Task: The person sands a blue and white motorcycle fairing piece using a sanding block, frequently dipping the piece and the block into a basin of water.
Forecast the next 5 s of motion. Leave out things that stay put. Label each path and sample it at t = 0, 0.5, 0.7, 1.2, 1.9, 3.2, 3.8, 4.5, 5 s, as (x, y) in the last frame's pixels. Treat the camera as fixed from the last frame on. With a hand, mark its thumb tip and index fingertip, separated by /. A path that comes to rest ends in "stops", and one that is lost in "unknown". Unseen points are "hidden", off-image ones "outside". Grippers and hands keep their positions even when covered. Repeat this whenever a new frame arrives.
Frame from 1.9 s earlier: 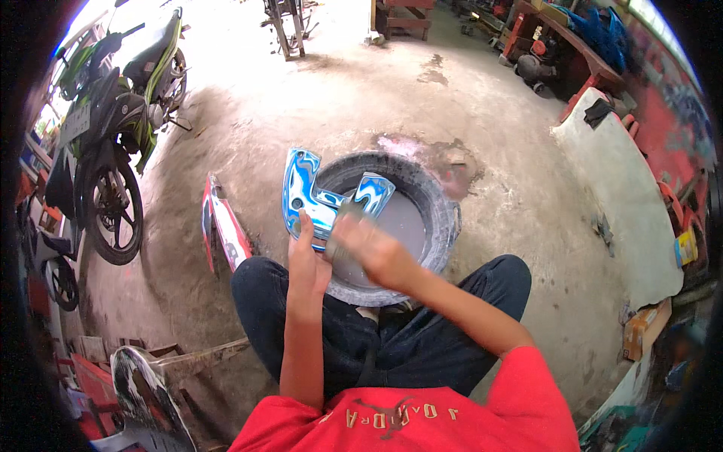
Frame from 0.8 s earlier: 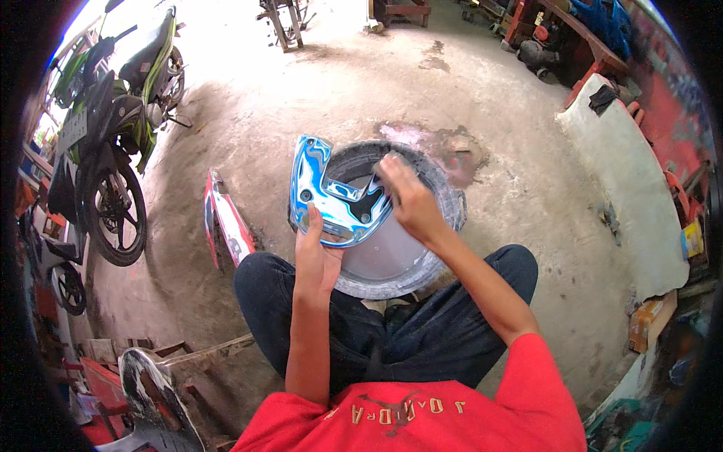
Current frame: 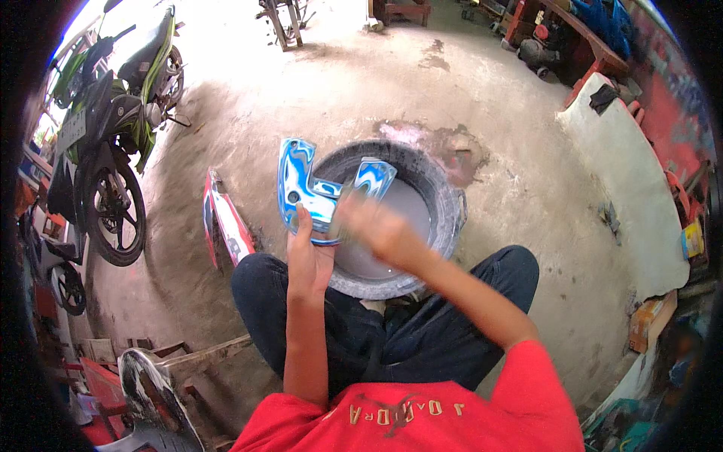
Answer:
grey-green sanding block: (349, 211) (353, 210) (393, 178) (347, 239) (363, 203) (373, 190) (351, 234) (376, 179) (345, 243)
right hand: (367, 226)/(345, 204) (365, 229)/(345, 209) (393, 196)/(377, 174) (367, 234)/(344, 218) (379, 216)/(362, 196) (383, 209)/(366, 189) (369, 238)/(343, 221) (381, 201)/(366, 179) (366, 248)/(340, 232)

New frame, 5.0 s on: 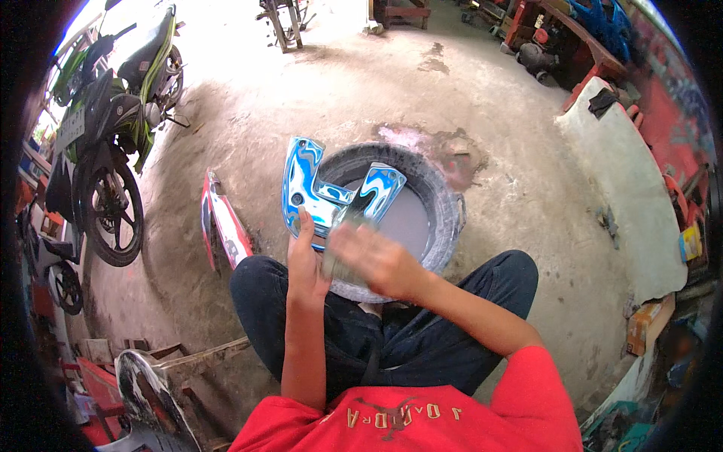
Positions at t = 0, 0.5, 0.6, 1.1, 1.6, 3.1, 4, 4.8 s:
grey-green sanding block: (346, 245) (398, 176) (350, 226) (394, 174) (346, 247) (359, 209) (384, 177) (341, 252)
right hand: (367, 251)/(341, 234) (401, 185)/(393, 162) (363, 243)/(346, 226) (400, 189)/(389, 163) (368, 240)/(345, 227) (372, 226)/(353, 209) (389, 199)/(377, 174) (367, 243)/(338, 231)

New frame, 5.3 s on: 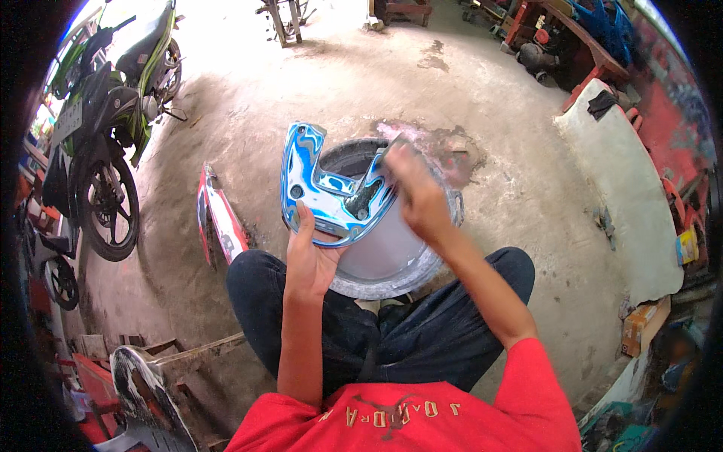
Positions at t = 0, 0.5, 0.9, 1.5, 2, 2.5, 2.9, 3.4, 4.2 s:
blue and white fairing piece: (331, 203) (325, 202) (328, 202) (323, 203) (316, 204) (331, 202) (329, 207) (331, 201) (326, 206)
grey-green sanding block: (394, 162) (352, 220) (391, 162) (373, 175) (349, 217) (392, 166) (371, 183) (362, 192) (361, 198)
left hand: (300, 203)/(319, 189) (300, 209)/(315, 194) (301, 204)/(316, 189) (295, 206)/(314, 192) (290, 207)/(303, 192) (304, 204)/(323, 191) (307, 208)/(320, 193) (306, 205)/(319, 191) (299, 206)/(314, 194)
right hand: (399, 181)/(394, 152) (369, 232)/(346, 218) (394, 186)/(376, 162) (380, 197)/(365, 173) (374, 232)/(350, 215) (391, 188)/(377, 162) (380, 206)/(362, 182) (373, 210)/(355, 188) (371, 221)/(356, 195)

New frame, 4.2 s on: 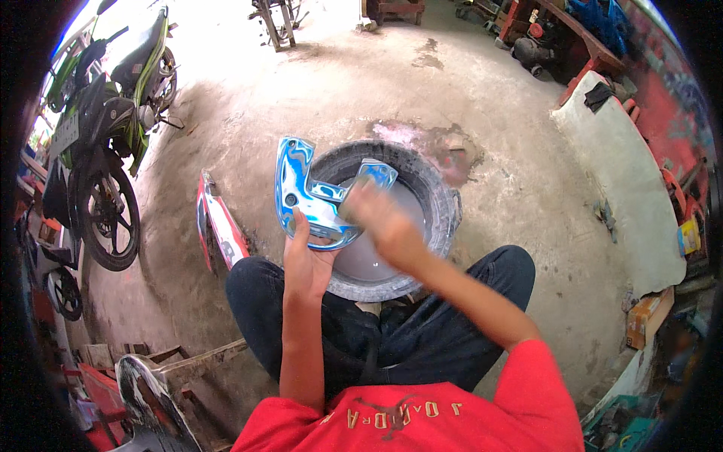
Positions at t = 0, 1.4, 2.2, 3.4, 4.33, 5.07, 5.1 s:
blue and white fairing piece: (323, 209) (318, 207) (327, 210) (308, 211) (313, 182) (321, 177) (322, 178)
grey-green sanding block: (358, 200) (342, 238) (377, 178) (393, 227) (351, 159) (338, 196) (342, 184)
left hand: (296, 210)/(312, 197) (293, 213)/(307, 200) (300, 211)/(316, 197) (285, 214)/(299, 201) (283, 177)/(298, 167) (298, 181)/(312, 172) (298, 180)/(313, 170)
right hand: (369, 222)/(353, 197) (357, 256)/(330, 239) (383, 198)/(376, 170) (393, 221)/(396, 227) (368, 190)/(343, 160) (363, 202)/(335, 179) (365, 198)/(337, 174)

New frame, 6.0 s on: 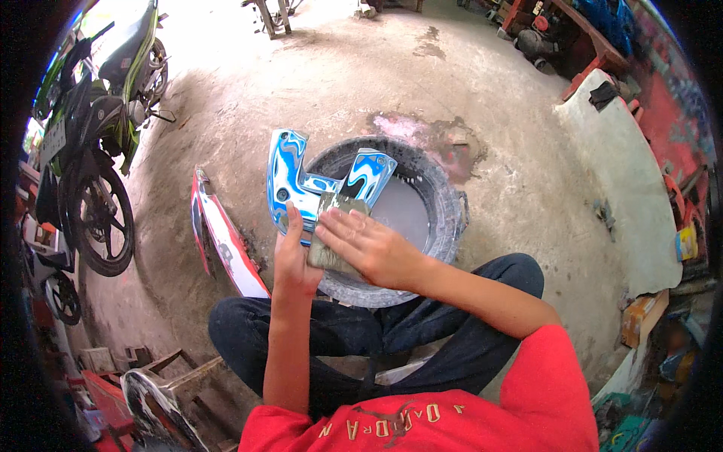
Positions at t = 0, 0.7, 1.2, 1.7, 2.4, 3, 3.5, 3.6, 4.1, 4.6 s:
blue and white fairing piece: (315, 200) (312, 202) (332, 211) (327, 210) (328, 210) (325, 209) (327, 212) (324, 210) (334, 211) (319, 209)
grey-green sanding block: (337, 232) (335, 232) (388, 177) (353, 233) (363, 196) (350, 225) (371, 184) (346, 246) (385, 179) (350, 241)
left hand: (289, 206)/(303, 192) (285, 208)/(300, 193) (306, 212)/(319, 195) (302, 216)/(317, 199) (303, 214)/(319, 197) (302, 216)/(312, 199) (302, 212)/(316, 196) (300, 215)/(313, 200) (307, 210)/(323, 196) (291, 215)/(300, 198)
right hand: (355, 234)/(330, 213) (351, 245)/(322, 226) (393, 199)/(384, 168) (371, 239)/(348, 217) (380, 217)/(354, 196) (373, 240)/(342, 225) (382, 209)/(362, 185) (364, 261)/(331, 247) (391, 199)/(374, 172) (363, 256)/(333, 243)

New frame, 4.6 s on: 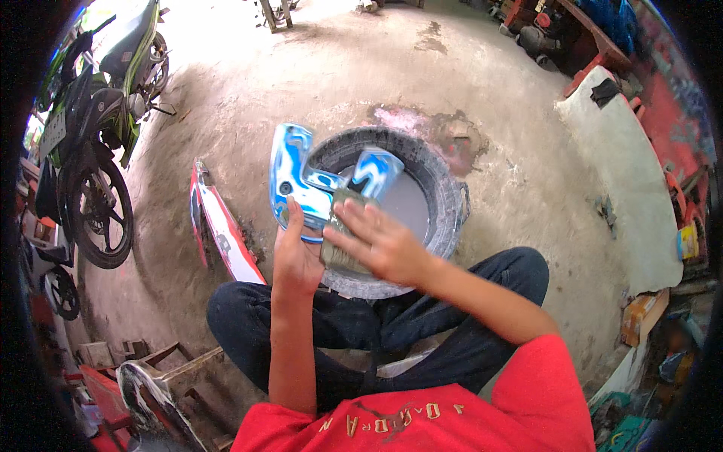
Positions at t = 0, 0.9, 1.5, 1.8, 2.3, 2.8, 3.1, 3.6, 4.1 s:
blue and white fairing piece: (319, 197) (317, 195) (322, 208) (322, 210) (326, 211) (320, 202) (325, 199) (329, 199) hidden
grey-green sanding block: (349, 228) (353, 203) (351, 208) (362, 194) (369, 186) (344, 227) (350, 210) (388, 168) (350, 229)
right hand: (362, 245)/(332, 230) (367, 227)/(345, 201) (368, 229)/(343, 210) (367, 213)/(354, 192) (379, 205)/(360, 182) (363, 229)/(341, 208) (363, 229)/(340, 208) (383, 193)/(367, 169) (362, 245)/(335, 229)

